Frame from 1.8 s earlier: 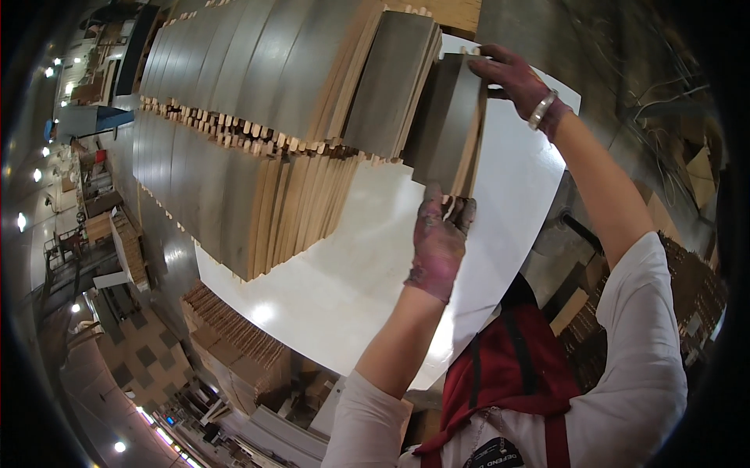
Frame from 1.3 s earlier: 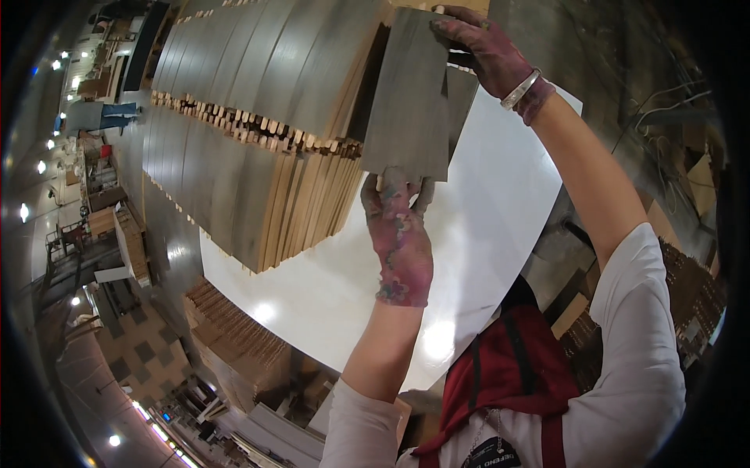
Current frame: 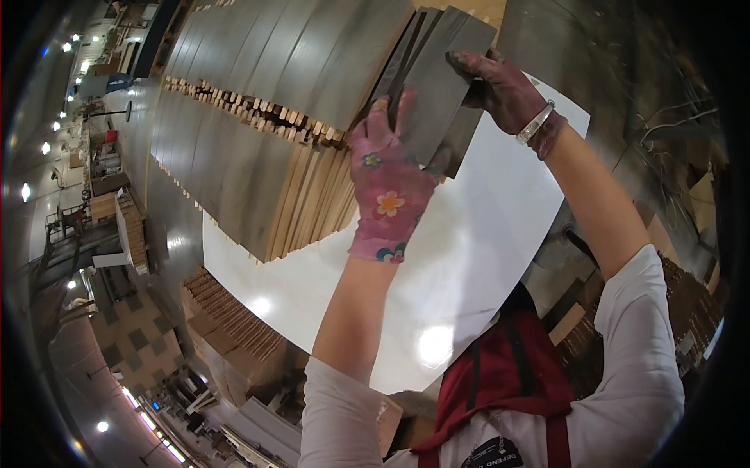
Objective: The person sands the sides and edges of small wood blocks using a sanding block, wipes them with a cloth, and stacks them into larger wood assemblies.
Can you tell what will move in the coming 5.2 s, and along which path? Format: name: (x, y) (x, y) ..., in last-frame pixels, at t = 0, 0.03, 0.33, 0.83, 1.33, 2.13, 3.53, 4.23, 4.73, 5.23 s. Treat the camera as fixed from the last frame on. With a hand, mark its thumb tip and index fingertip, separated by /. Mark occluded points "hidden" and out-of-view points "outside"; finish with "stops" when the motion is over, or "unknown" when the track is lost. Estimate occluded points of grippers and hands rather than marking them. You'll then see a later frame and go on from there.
bunch of gray wood boards: (436, 91) (437, 89) (431, 92) (410, 76) (405, 71) (385, 107) (385, 107) (385, 107) hidden hidden
short stack of gray wood boards: (462, 140) (462, 140) (462, 140) (462, 140) (462, 140) (462, 140) (458, 123) stops
left hand: (443, 156)/(401, 94) (447, 157)/(401, 95) (433, 156)/(395, 104) (419, 149)/(423, 116) (405, 150)/(393, 114) (438, 162)/(431, 146) (396, 166)/(415, 157) (414, 161)/(432, 152) (399, 326)/(402, 314) (368, 413)/(366, 403)
right hand: (465, 48)/(455, 47) (464, 51)/(453, 51) (455, 61)/(447, 73) (452, 74)/(447, 71) (451, 70)/(451, 58) (444, 108)/(441, 98) (496, 57)/(484, 65) (497, 82)/(491, 72) (491, 236)/(481, 220) (439, 383)/(440, 378)

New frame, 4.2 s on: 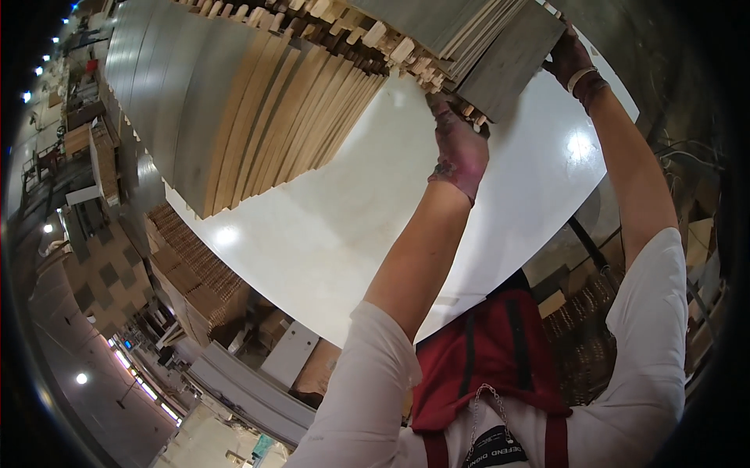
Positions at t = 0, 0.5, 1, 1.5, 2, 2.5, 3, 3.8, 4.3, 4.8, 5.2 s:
left hand: (432, 95)/(454, 89) (377, 292)/(382, 277) (334, 375)/(332, 364) (387, 422)/(390, 418) (402, 434)/(408, 427) (407, 444)/(411, 437) outside/(428, 466) outside outside outside outside
right hand: (545, 34)/(537, 22) (500, 204)/(492, 184) (413, 356)/(414, 350) (404, 372)/(411, 359) (374, 377)/(378, 372) (307, 413)/(308, 412) outside outside outside outside outside

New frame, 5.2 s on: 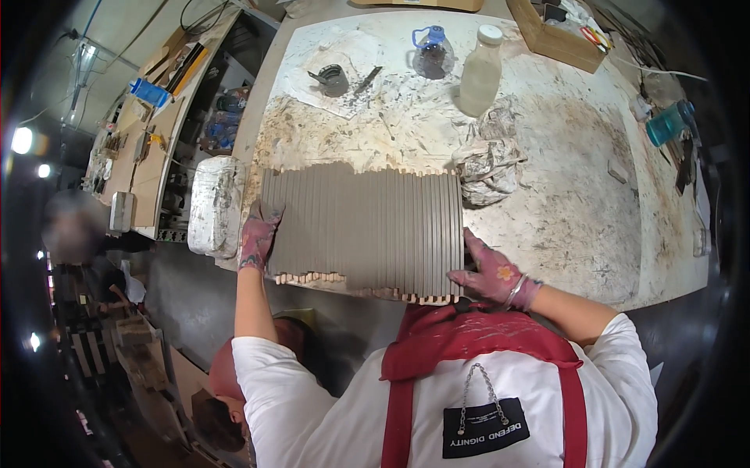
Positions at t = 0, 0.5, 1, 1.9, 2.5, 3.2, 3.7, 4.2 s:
row of gray wood slats: (363, 232) (364, 227) (444, 236) (570, 191) (546, 188) (576, 135) (592, 135) (594, 132)
gray sanding block: (618, 173) (618, 173) (618, 173) (618, 173) hidden hidden hidden (650, 171)
stained white cloth: (490, 161) (518, 175) (546, 201) (615, 120) (646, 157) stops
left hand: (278, 217)/(258, 200) (274, 223)/(267, 203) (330, 241)/(320, 217) (548, 303)/(519, 277) (491, 254)/(519, 239) (578, 213)/(589, 174) (577, 210)/(585, 171) (582, 207)/(592, 166)
right hand: (453, 273)/(459, 240) (521, 203)/(516, 190) (540, 252)/(535, 237) (631, 119)/(628, 112) (558, 127)/(566, 107) (575, 76)/(574, 57) (609, 187)/(606, 161) (651, 174)/(636, 162)

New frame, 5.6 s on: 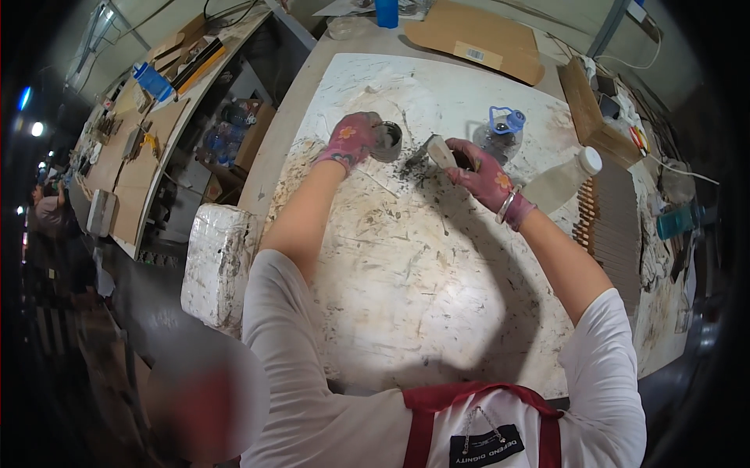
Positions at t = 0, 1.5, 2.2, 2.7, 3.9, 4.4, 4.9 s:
gray sanding block: (442, 153) (413, 134) (420, 137) (417, 150) (429, 137) (419, 150) (420, 152)
flat metal scraper: (375, 126) (371, 124) (391, 138) (388, 130) (359, 127) (385, 131) (387, 141)
left hand: (378, 131)/(376, 130) (357, 143)/(362, 138) (372, 152)/(376, 146) (368, 151)/(370, 139) (343, 144)/(344, 135) (367, 151)/(369, 144) (371, 161)/(378, 160)
right hand: (448, 171)/(449, 146) (429, 136)/(411, 133) (437, 141)/(417, 138) (436, 150)/(415, 148) (432, 138)/(420, 131) (438, 151)/(419, 146) (441, 156)/(423, 149)

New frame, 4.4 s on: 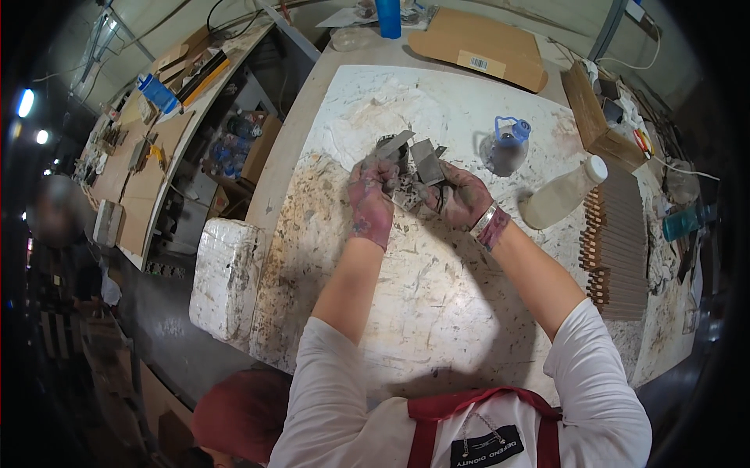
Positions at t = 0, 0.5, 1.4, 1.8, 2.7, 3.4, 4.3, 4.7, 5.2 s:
gray wood slat with dowels: hidden hidden hidden hidden (609, 322) (596, 355) (573, 352) (571, 346) (584, 354)
gray sanding block: (427, 163) (427, 165) (563, 317) (596, 349) (638, 325) (618, 342) (605, 352) (562, 353) (636, 331)
left hand: (374, 165)/(377, 158) (379, 175)/(386, 174) (410, 166)/(415, 159) (544, 274)/(541, 268) (584, 338)/(589, 321) (574, 370)/(592, 348) (576, 385)/(590, 363) (571, 379)/(578, 364) (544, 369)/(556, 336)
right hand: (445, 163)/(426, 159) (448, 169)/(430, 162) (564, 331)/(557, 309) (597, 360)/(593, 342) (641, 336)/(638, 327) (625, 344)/(618, 333) (607, 361)/(610, 341) (571, 362)/(561, 349) (641, 339)/(642, 324)

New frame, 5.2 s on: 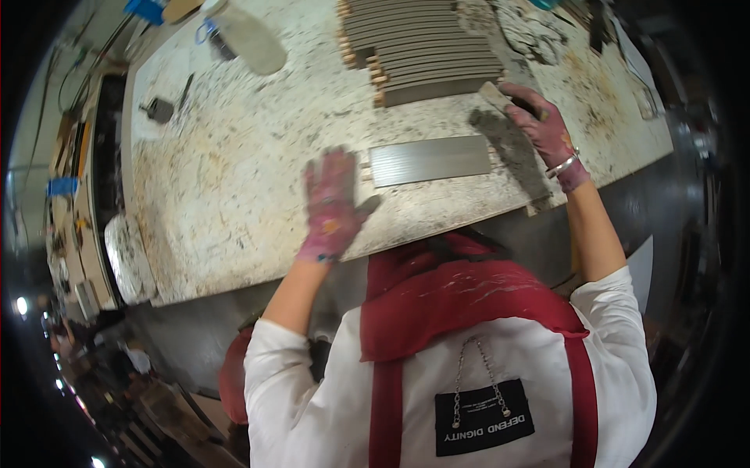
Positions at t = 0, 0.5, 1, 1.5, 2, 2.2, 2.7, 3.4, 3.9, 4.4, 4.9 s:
gray wood slat with dowels: (429, 160) (439, 159) (431, 165) (434, 158) (416, 166) (410, 176) (411, 177) (430, 168) (429, 173) (408, 197) (394, 180)
gray sanding block: (497, 99) (460, 113) (532, 114) (470, 128) (505, 155) (419, 153) (364, 151) (491, 118) (399, 184) hidden hidden
left hand: (375, 198)/(351, 154) (420, 187)/(421, 144) (405, 174)/(405, 157) (424, 189)/(428, 149) (436, 192)/(443, 161) (454, 213)/(452, 177) (464, 209)/(455, 173) (388, 207)/(376, 168) (396, 199)/(343, 151) (373, 219)/(363, 184) (368, 202)/(375, 178)
right hand: (511, 107)/(504, 88) (471, 123)/(469, 106) (550, 119)/(537, 108) (478, 130)/(474, 119) (514, 164)/(512, 142) (439, 165)/(425, 140) (384, 153)/(365, 148) (507, 122)/(493, 111) (413, 207)/(407, 176) (458, 204)/(463, 175) (457, 197)/(460, 171)

